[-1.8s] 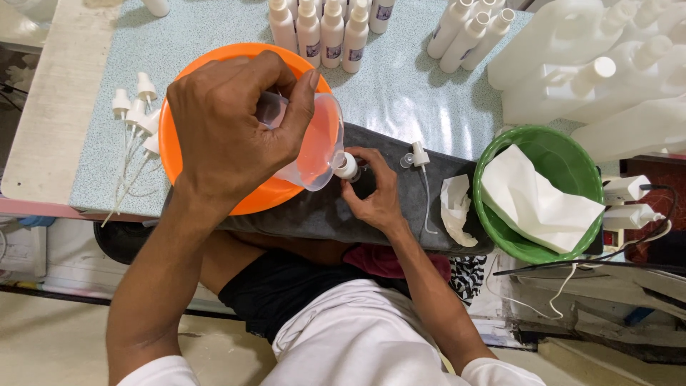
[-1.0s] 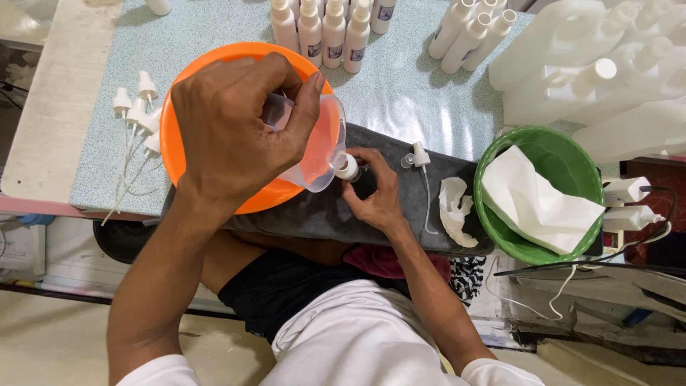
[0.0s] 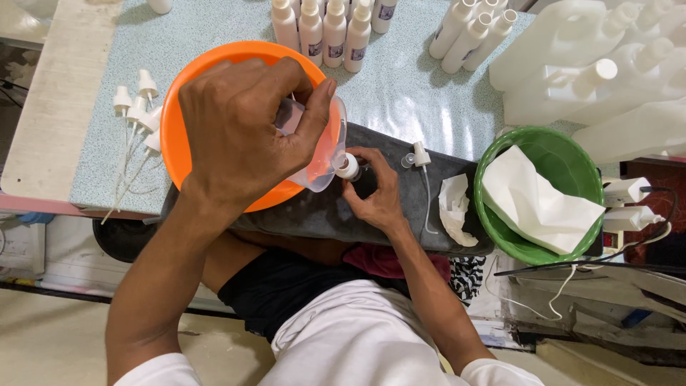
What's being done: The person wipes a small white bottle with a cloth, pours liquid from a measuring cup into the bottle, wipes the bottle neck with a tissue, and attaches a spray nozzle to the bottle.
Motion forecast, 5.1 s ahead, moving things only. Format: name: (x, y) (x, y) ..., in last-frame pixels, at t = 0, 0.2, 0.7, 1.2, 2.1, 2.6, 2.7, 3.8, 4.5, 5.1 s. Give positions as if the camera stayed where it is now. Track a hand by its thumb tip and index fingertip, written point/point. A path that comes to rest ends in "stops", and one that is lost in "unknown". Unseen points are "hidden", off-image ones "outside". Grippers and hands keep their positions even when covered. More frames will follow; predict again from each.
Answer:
clear plastic measuring cup: (312, 145) (313, 145) (315, 144) (316, 145) (315, 143) (302, 142) (297, 140) (253, 138) (229, 153) (224, 155)
small white bottle: (346, 167) (346, 167) (347, 167) (346, 166) (346, 167) (345, 165) (344, 165) (348, 163) (346, 158) (374, 168)
left hand: (327, 78)/(298, 109) (329, 78)/(300, 110) (335, 83)/(302, 113) (342, 89)/(309, 114) (345, 87)/(313, 113) (307, 79)/(278, 111) (288, 78)/(267, 113) (189, 103)/(190, 129) (207, 199)/(182, 188) (213, 204)/(178, 187)
right hand: (348, 180)/(347, 155) (348, 180)/(347, 154) (347, 181)/(347, 155) (347, 180)/(346, 155) (348, 181)/(346, 155) (344, 176)/(348, 152) (341, 177)/(348, 153) (344, 175)/(358, 151) (344, 170)/(353, 144) (370, 179)/(377, 154)

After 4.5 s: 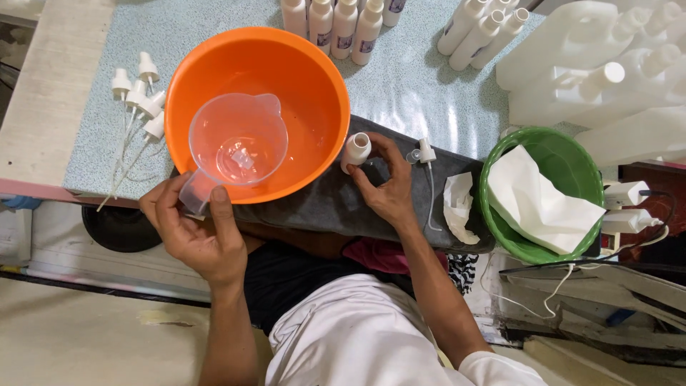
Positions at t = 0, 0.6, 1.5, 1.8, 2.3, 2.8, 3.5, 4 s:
small white bottle: (355, 152) (384, 164) (393, 166) stops
crumpled white tissue: (459, 207) (459, 207) (459, 207) (474, 195) (469, 223) (415, 217) (395, 184) (412, 172)
left hand: (215, 189)/(189, 177) (221, 195)/(185, 176) (381, 245)/(379, 244) (400, 248)/(402, 236) (418, 249)/(422, 230) (395, 215)/(393, 197) (374, 197)/(373, 172) (388, 180)/(395, 156)
right hand: (352, 164)/(361, 139) (378, 174)/(386, 149) (427, 188)/(435, 161) (459, 222)/(467, 200) (453, 244)/(455, 236) (406, 199)/(408, 193) (411, 188)/(427, 166) (385, 185)/(402, 144)

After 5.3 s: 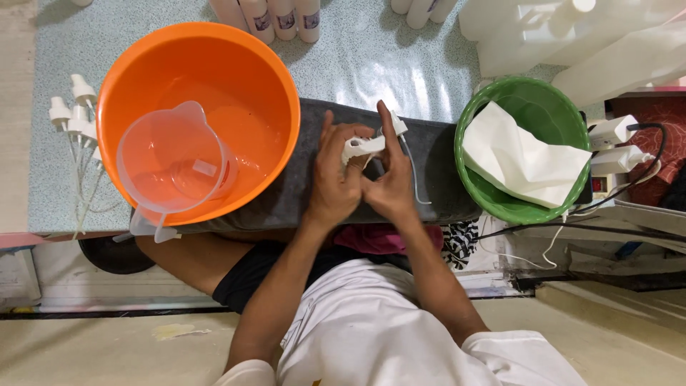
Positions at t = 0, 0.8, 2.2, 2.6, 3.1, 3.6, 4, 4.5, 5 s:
small white bottle: (356, 149) (353, 161) (346, 162) (345, 158) (344, 162) (342, 158) (341, 155) (353, 155) (365, 151)
crumpled white tissue: (362, 148) (357, 163) (353, 160) (351, 155) (350, 158) (348, 153) (345, 151) (338, 159) (334, 163)
left hand: (369, 149)/(370, 134) (368, 167)/(371, 157) (354, 161)/(357, 157) (352, 156)/(355, 154) (350, 158)/(355, 157) (345, 152)/(352, 150) (351, 151)/(350, 146) (332, 161)/(351, 130) (318, 166)/(341, 149)
right hand: (348, 166)/(385, 102) (352, 170)/(376, 94) (348, 181)/(368, 113) (335, 181)/(363, 120) (337, 186)/(363, 123) (339, 173)/(361, 119) (342, 170)/(359, 110) (347, 168)/(379, 120) (349, 164)/(392, 114)

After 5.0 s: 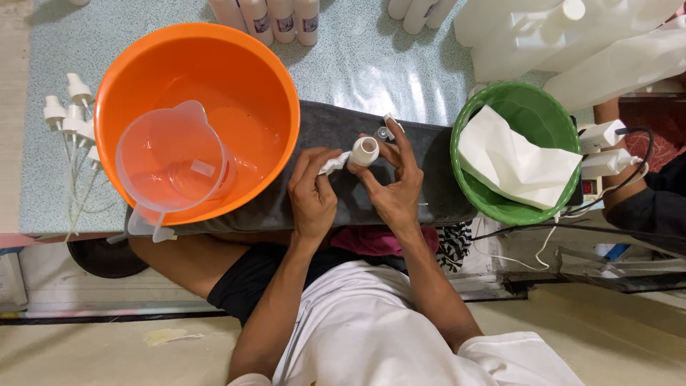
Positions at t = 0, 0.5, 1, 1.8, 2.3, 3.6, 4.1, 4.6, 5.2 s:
crumpled white tissue: (333, 164) (326, 166) (324, 165) (326, 166) (328, 174) (351, 204) (367, 196) (375, 201) (377, 199)
small clear plastic cap: (383, 134) (383, 134) (383, 134) (384, 134) (397, 144) (371, 195) (379, 190) (385, 191) hidden
left hand: (317, 168)/(340, 151) (324, 173)/(334, 155) (319, 170)/(327, 152) (328, 158)/(326, 158) (328, 167)/(328, 160) (359, 196)/(362, 188) (361, 206)/(370, 193) (373, 208)/(381, 193) (370, 210)/(390, 194)
right hand: (348, 165)/(390, 117) (364, 174)/(404, 117) (380, 147)/(399, 113) (380, 135)/(389, 126) (395, 149)/(405, 137) (372, 190)/(372, 182) (387, 184)/(383, 185) (394, 184)/(389, 185) (396, 186)/(391, 186)

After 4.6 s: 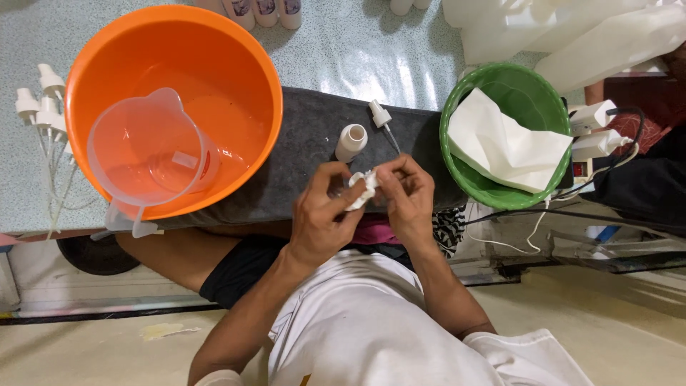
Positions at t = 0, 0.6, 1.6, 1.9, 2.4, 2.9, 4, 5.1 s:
crumpled white tissue: (362, 189) (365, 186) (357, 202) (355, 202) (350, 202) (320, 191) (326, 180) (306, 183)
small clear plastic cap: (372, 178) hidden (370, 178) (366, 180) (361, 181) (362, 185) (341, 186) hidden
left hand: (361, 196)/(368, 181) (357, 198)/(378, 181) (357, 204)/(365, 188) (358, 209)/(366, 208) (348, 207)/(356, 193) (317, 203)/(317, 180) (321, 197)/(322, 191) (321, 180)/(322, 193)
right hand: (383, 171)/(377, 172) (384, 173)/(380, 173) (385, 168)/(366, 165) (373, 182)/(353, 166) (367, 188)/(343, 160) (348, 199)/(353, 175) (337, 193)/(345, 182) (321, 192)/(321, 179)

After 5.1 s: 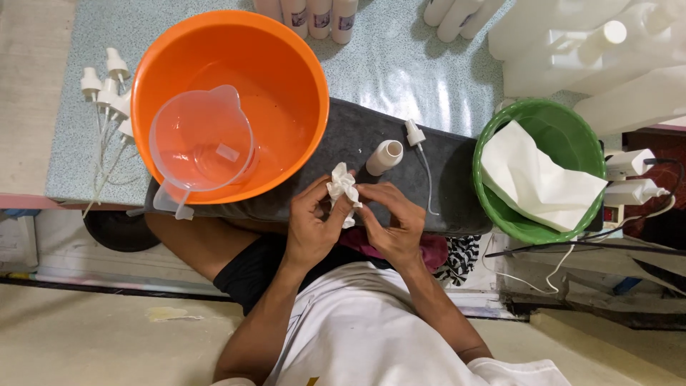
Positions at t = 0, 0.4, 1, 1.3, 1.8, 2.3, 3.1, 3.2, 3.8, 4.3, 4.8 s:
crumpled white tissue: (343, 191) (343, 192) (336, 192) (339, 199) (352, 195) (354, 205) (348, 203) (348, 203) (355, 202) (336, 207) (334, 209)
small clear plastic cap: hidden hidden hidden (361, 191) hidden hidden hidden hidden hidden hidden (350, 203)
left hand: (358, 189)/(356, 202) (348, 184)/(349, 201) (339, 187)/(333, 173) (325, 187)/(344, 201) (361, 186)/(359, 198) (358, 196)/(365, 175) (342, 186)/(364, 179) (353, 191)/(368, 180) (362, 183)/(378, 182) (345, 196)/(360, 182) (336, 183)/(354, 167)
right hand: (353, 201)/(356, 189) (354, 202)/(354, 192) (350, 203)/(353, 193) (365, 199)/(367, 186) (369, 187)/(359, 183) (363, 194)/(353, 199) (364, 193)/(358, 208) (368, 190)/(356, 202) (370, 197)/(362, 207) (346, 207)/(355, 197) (346, 213)/(353, 199)

